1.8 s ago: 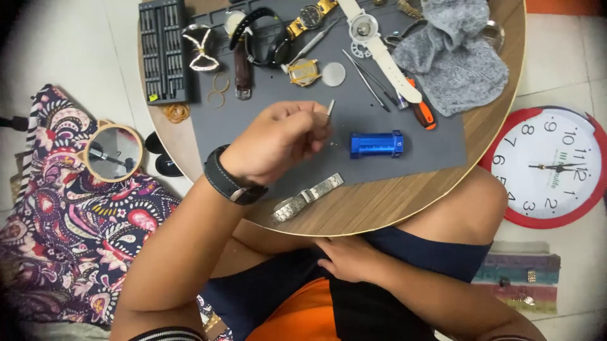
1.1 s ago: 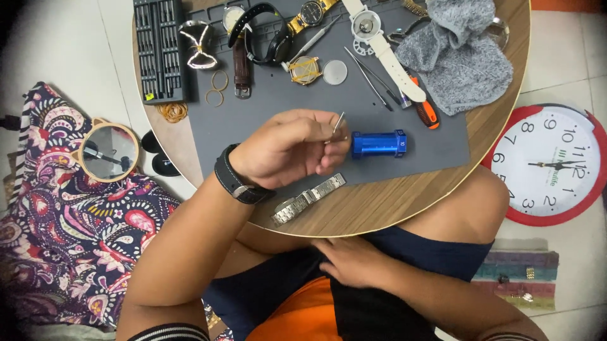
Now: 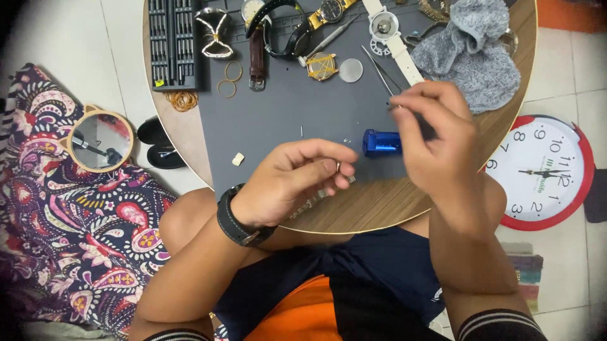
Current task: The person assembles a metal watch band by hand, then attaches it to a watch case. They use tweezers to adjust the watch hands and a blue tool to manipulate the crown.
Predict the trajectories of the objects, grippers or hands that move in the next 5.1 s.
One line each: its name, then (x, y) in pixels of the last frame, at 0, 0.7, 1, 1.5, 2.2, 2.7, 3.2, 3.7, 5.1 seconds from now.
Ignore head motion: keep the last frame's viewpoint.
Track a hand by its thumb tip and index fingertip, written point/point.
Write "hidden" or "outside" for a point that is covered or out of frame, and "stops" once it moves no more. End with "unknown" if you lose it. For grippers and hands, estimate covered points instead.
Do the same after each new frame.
silver watch with metal link band: (313, 200) (321, 190) (324, 187) (324, 184) (291, 183) (286, 175) (306, 159) (307, 166) (311, 173)
small silver band link piece: (390, 106) (371, 90) stops
short metal bar: (339, 167) (336, 175) (356, 158) (363, 171) (346, 157) (336, 150) stops
left hand: (331, 167)/(350, 158) (332, 183)/(327, 126) (322, 205)/(307, 178) (326, 192)/(323, 170) (279, 139)/(287, 123) (276, 138)/(287, 126) (299, 167)/(310, 144) (306, 177)/(311, 154) (310, 179)/(319, 160)
right hand: (399, 112)/(395, 103) (347, 182)/(340, 177) (354, 163)/(354, 157) (366, 169)/(369, 165) (352, 156)/(349, 153) (340, 189)/(334, 168) (334, 157)/(329, 147) (333, 176)/(331, 152) (328, 180)/(328, 168)

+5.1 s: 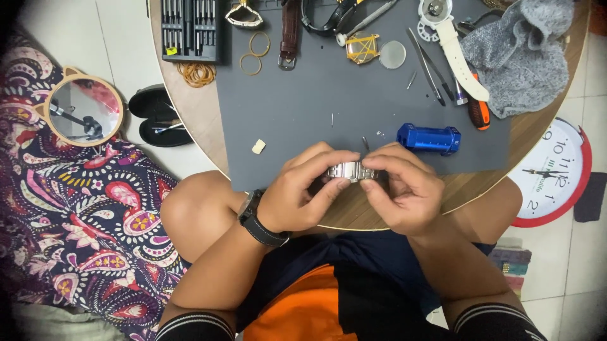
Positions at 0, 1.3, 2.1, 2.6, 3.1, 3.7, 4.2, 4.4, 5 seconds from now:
silver watch with metal link band: (352, 172) (351, 171) (347, 186) (343, 192) (339, 196) (340, 196) (336, 183) (334, 181) (329, 180)
left hand: (346, 178)/(358, 158) (346, 177)/(357, 157) (340, 175)/(349, 160) (339, 175)/(344, 167) (337, 172)/(337, 167) (340, 172)/(337, 168) (337, 163)/(335, 155) (334, 164)/(332, 156) (332, 166)/(330, 157)
right hand: (360, 178)/(362, 165) (360, 176)/(362, 163) (359, 170)/(356, 163) (352, 170)/(347, 166) (347, 166)/(343, 167) (346, 169)/(344, 169) (342, 106)/(344, 95) (343, 109)/(350, 109) (348, 109)/(356, 107)

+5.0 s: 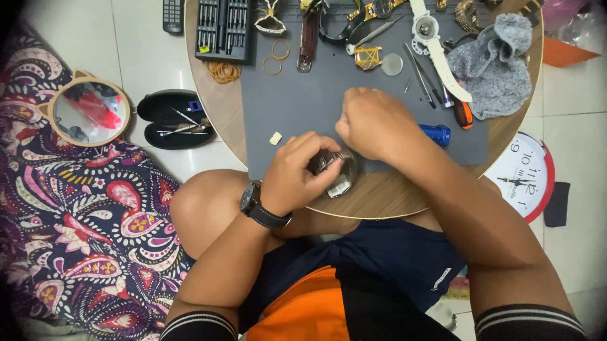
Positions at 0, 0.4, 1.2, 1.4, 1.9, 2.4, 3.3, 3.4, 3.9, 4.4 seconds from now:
silver watch with metal link band: (337, 172) (336, 171) (335, 169) (335, 169) (338, 167) (362, 156) (383, 118) (368, 137) (340, 141) (318, 146)
thin silver pin: hidden hidden (350, 160) (351, 159) (355, 159) (380, 154) hidden hidden hidden hidden
left hand: (339, 160)/(339, 152) (341, 158)/(339, 151) (344, 161)/(341, 152) (345, 160)/(341, 152) (348, 158)/(344, 152) (369, 151)/(365, 143) (378, 122)/(388, 119) (373, 118)/(384, 115) (321, 86)/(319, 66) (257, 70)/(244, 43)
right hand: (351, 115)/(356, 115) (373, 144)/(363, 145) (355, 162)/(368, 169) (356, 161)/(370, 173) (360, 161)/(374, 179) (385, 153)/(403, 177) (387, 122)/(409, 139) (374, 127)/(399, 136) (349, 135)/(367, 137) (328, 149)/(335, 145)

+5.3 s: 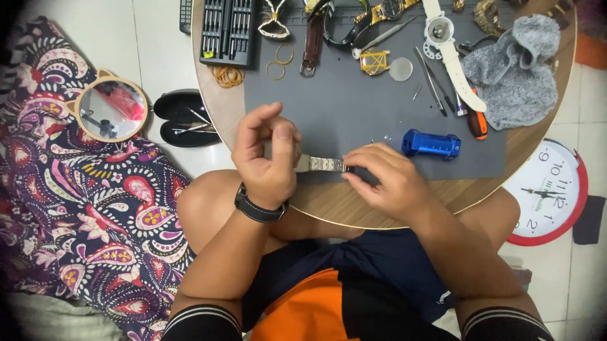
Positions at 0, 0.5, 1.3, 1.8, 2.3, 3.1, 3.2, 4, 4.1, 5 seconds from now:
silver watch with metal link band: (322, 165) (352, 155) (346, 153) (343, 154) (347, 156) (348, 158) (348, 159) (348, 162) stops
left hand: (282, 125)/(279, 104) (349, 148)/(344, 111) (347, 167)/(352, 144) (346, 165)/(354, 142) (346, 167)/(351, 147) (347, 168)/(352, 150) (348, 169)/(351, 151) (347, 170)/(353, 156) stops
right hand: (345, 170)/(343, 164) (355, 163)/(366, 147) (361, 159)/(378, 145) (361, 158)/(365, 154) (361, 164)/(387, 166) (359, 164)/(392, 171) (359, 165)/(392, 172) (359, 167)/(394, 182) (360, 166)/(395, 183) (359, 169)/(394, 189)

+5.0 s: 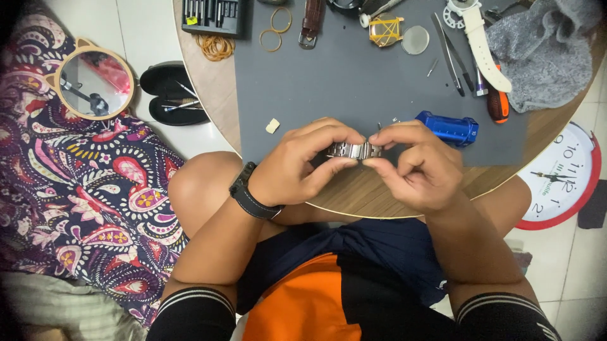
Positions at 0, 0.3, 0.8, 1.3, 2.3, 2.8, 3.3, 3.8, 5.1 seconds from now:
right hand: (368, 155)/(407, 179) (367, 155)/(403, 180) (367, 154)/(399, 172) (366, 162)/(396, 170) (370, 157)/(398, 168) (370, 155)/(397, 166) (371, 157)/(396, 166) (373, 156)/(395, 167) (372, 158)/(403, 167)

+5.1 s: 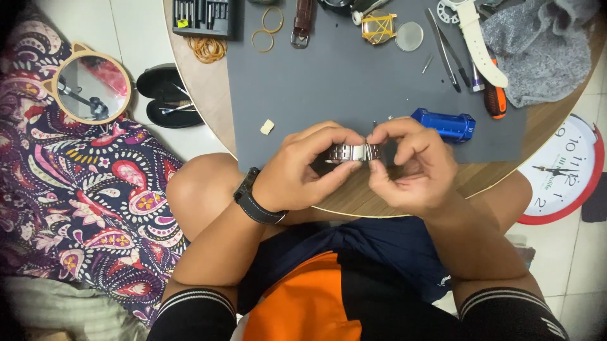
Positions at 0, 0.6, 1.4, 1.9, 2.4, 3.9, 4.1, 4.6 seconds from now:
right hand: (367, 158)/(398, 166) (370, 157)/(408, 157) (367, 161)/(409, 159) (368, 162)/(410, 161) (368, 158)/(406, 161) (366, 160)/(406, 164) (364, 162)/(405, 163) (366, 160)/(401, 165)

